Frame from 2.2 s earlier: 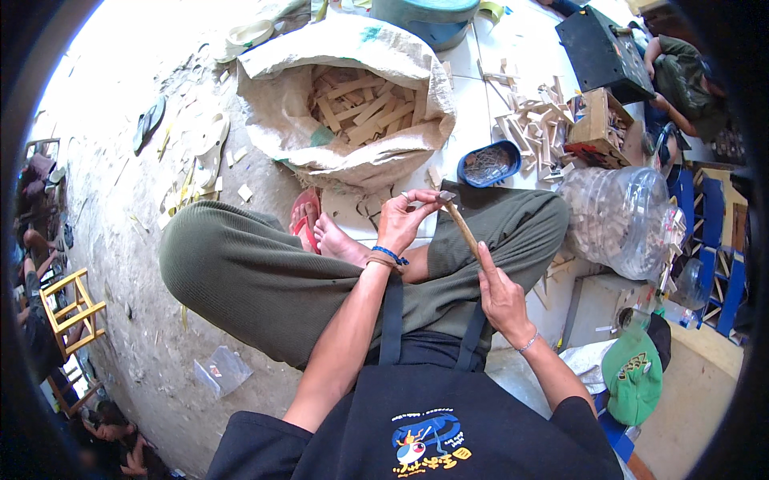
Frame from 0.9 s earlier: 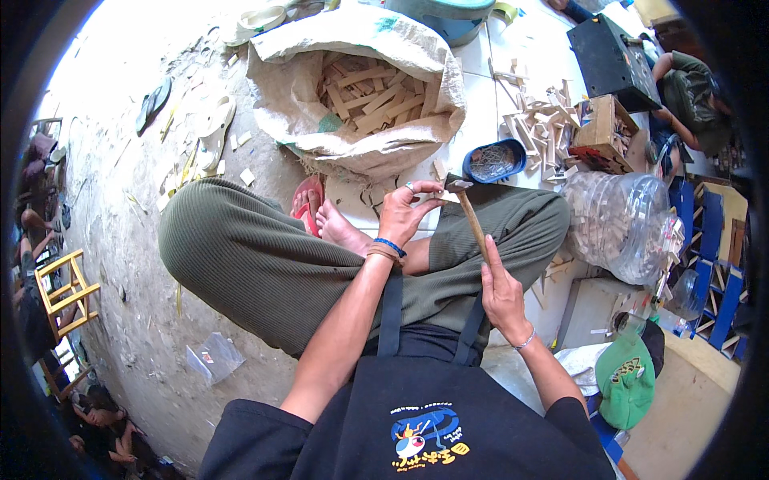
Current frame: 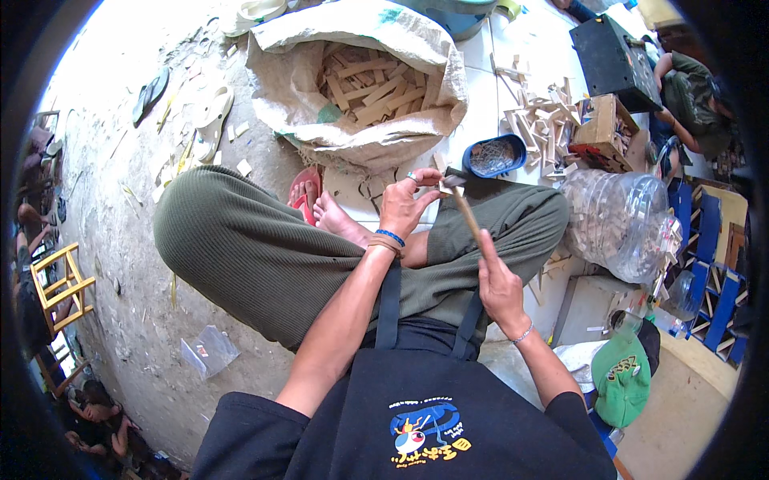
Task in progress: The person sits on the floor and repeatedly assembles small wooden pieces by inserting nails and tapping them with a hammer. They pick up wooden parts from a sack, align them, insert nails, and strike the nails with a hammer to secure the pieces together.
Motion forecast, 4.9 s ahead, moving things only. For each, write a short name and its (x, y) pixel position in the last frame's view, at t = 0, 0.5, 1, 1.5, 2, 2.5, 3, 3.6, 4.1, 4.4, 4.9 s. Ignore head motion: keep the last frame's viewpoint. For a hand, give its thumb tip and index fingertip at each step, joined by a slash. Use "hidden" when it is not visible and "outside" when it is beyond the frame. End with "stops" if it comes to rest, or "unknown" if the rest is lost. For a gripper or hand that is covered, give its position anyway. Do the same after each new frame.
wooden-handled hammer: (471, 221) (491, 203) (488, 204) (490, 204) (474, 214) (484, 206) (484, 204) (489, 206) (474, 215) (473, 216) (509, 266)
small wooden strip assembly: (445, 188) (446, 188) (447, 188) (448, 187) (446, 186) (448, 184) (448, 183) (449, 183) (446, 183) (445, 184) (443, 171)
left hand: (440, 193)/(438, 176) (441, 192)/(436, 170) (440, 192)/(434, 171) (442, 191)/(433, 173) (442, 190)/(434, 173) (442, 188)/(433, 172) (442, 188)/(434, 172) (442, 188)/(434, 171) (442, 187)/(434, 170) (443, 188)/(434, 170) (442, 183)/(434, 160)
right hand: (484, 263)/(490, 231) (498, 253)/(509, 216) (497, 255)/(502, 219) (500, 254)/(504, 218) (495, 254)/(497, 218) (498, 254)/(502, 219) (499, 251)/(503, 217) (497, 251)/(503, 218) (492, 255)/(493, 222) (491, 257)/(496, 224) (516, 294)/(525, 281)

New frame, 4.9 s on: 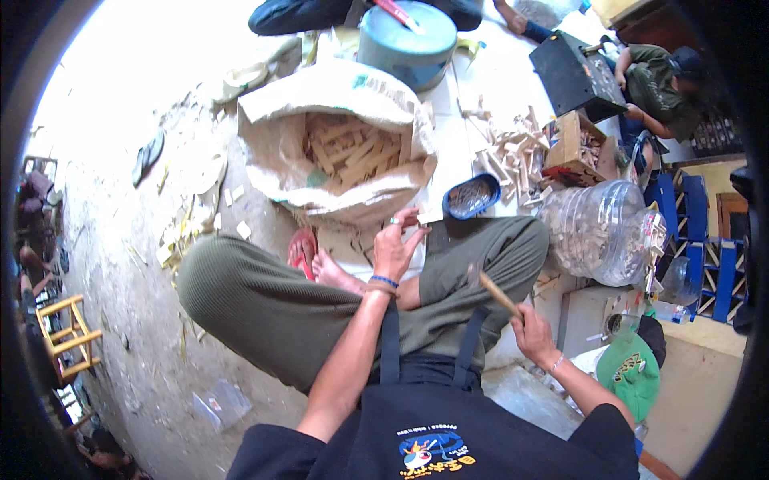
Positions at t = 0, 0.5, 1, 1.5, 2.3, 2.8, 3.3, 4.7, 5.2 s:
wooden-handled hammer: (499, 295) (525, 306) (498, 328) stops
small wooden strip assembly: (425, 218) (435, 220) (426, 240) (418, 211) (439, 234) (419, 228) stops
left hand: (426, 230)/(416, 210) (428, 216)/(417, 192) (413, 250)/(401, 227) (395, 229)/(391, 206) (414, 224)/(408, 206) (405, 229)/(401, 215) (410, 232)/(405, 217) (419, 238)/(416, 224) (421, 236)/(416, 225)
right hand: (509, 320)/(516, 306) (478, 294)/(492, 270) (436, 244)/(442, 239) (421, 212)/(426, 205) (441, 234)/(440, 232) (433, 224)/(430, 225) (437, 221)/(436, 217) (429, 223)/(428, 220) (429, 220)/(428, 218)

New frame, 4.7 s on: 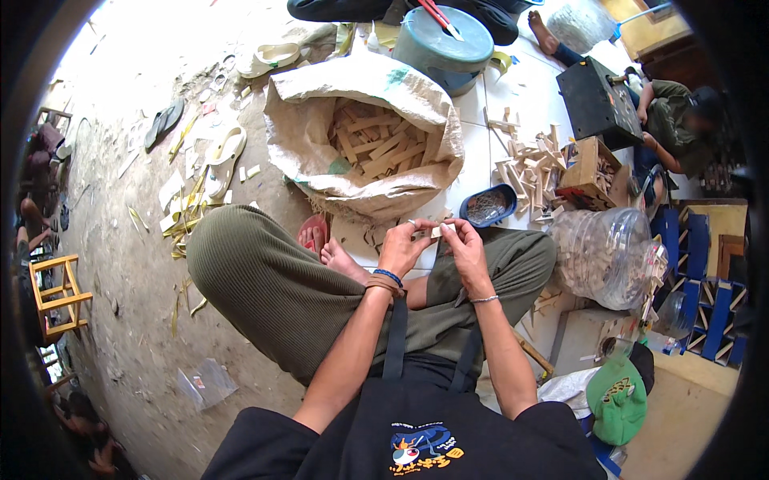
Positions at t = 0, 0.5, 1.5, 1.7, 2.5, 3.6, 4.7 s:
right hand: (444, 225)/(442, 223) (445, 222)/(443, 220) (445, 222)/(443, 222) (445, 223)/(444, 223) (442, 221)/(442, 220) (491, 214)/(493, 214) (493, 209)/(497, 214)

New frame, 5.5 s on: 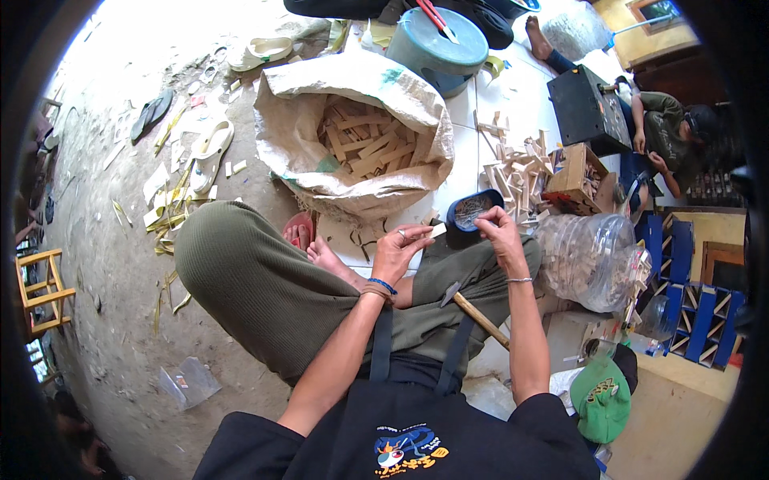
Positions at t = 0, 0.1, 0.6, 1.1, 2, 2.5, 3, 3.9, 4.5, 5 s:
right hand: (474, 219)/(480, 220) (465, 227)/(472, 227) (451, 234)/(447, 222) (441, 233)/(439, 229) (438, 233)/(439, 229) (432, 238)/(433, 234) (432, 241)/(431, 228) (434, 226)/(435, 221) stops

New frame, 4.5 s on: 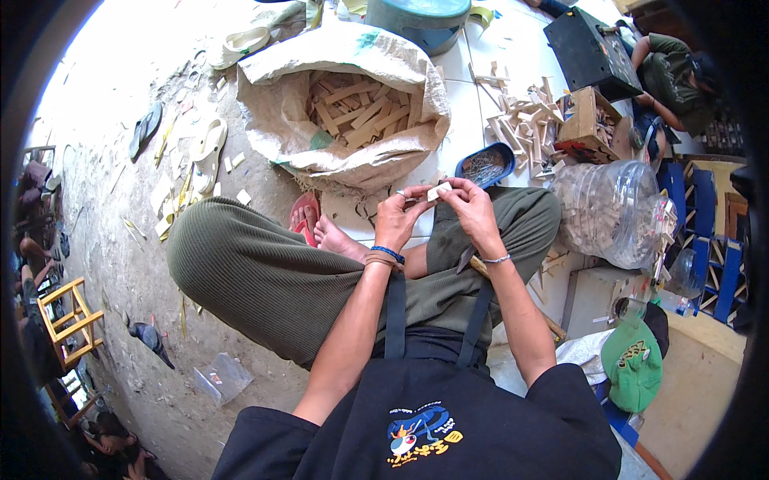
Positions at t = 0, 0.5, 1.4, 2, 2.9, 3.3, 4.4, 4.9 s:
wooden-handled hammer: (482, 269) (482, 269) (482, 269) (482, 269) (496, 227) (472, 210) stops
right hand: (441, 190)/(442, 184) (441, 190)/(441, 183) (439, 188)/(440, 182) (438, 187)/(440, 181) (511, 266)/(514, 243) (483, 250)/(489, 217) stops

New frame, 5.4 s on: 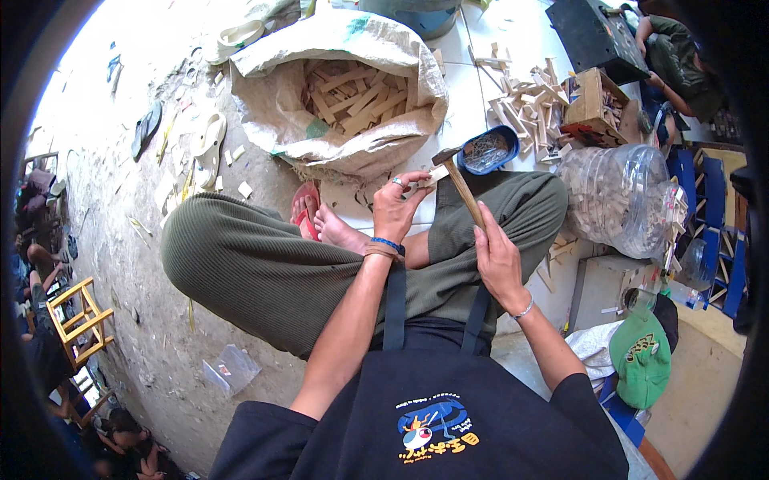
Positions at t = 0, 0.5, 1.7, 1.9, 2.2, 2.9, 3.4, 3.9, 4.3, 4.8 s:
wooden-handled hammer: (467, 197) (470, 205) (458, 210) (474, 206) (469, 206) (465, 205) (508, 277) (575, 298) stops
small wooden strip assembly: (435, 174) (430, 179) (434, 174) (430, 177) (428, 178) (431, 177) (427, 170) (472, 179) (480, 208) (480, 216)
left hand: (430, 188)/(426, 174) (425, 188)/(417, 164) (423, 186)/(417, 167) (423, 187)/(417, 166) (424, 185)/(416, 167) (425, 186)/(417, 167) (423, 177)/(413, 161) (462, 197)/(461, 171) (470, 226)/(481, 192) (463, 230)/(478, 201)
right hand: (479, 230)/(484, 199) (483, 245)/(485, 213) (480, 244)/(481, 213) (487, 243)/(491, 212) (484, 242)/(485, 210) (482, 238)/(484, 207) (516, 290)/(529, 279) (512, 228)/(505, 225) (504, 186)/(482, 198) (505, 184)/(483, 199)

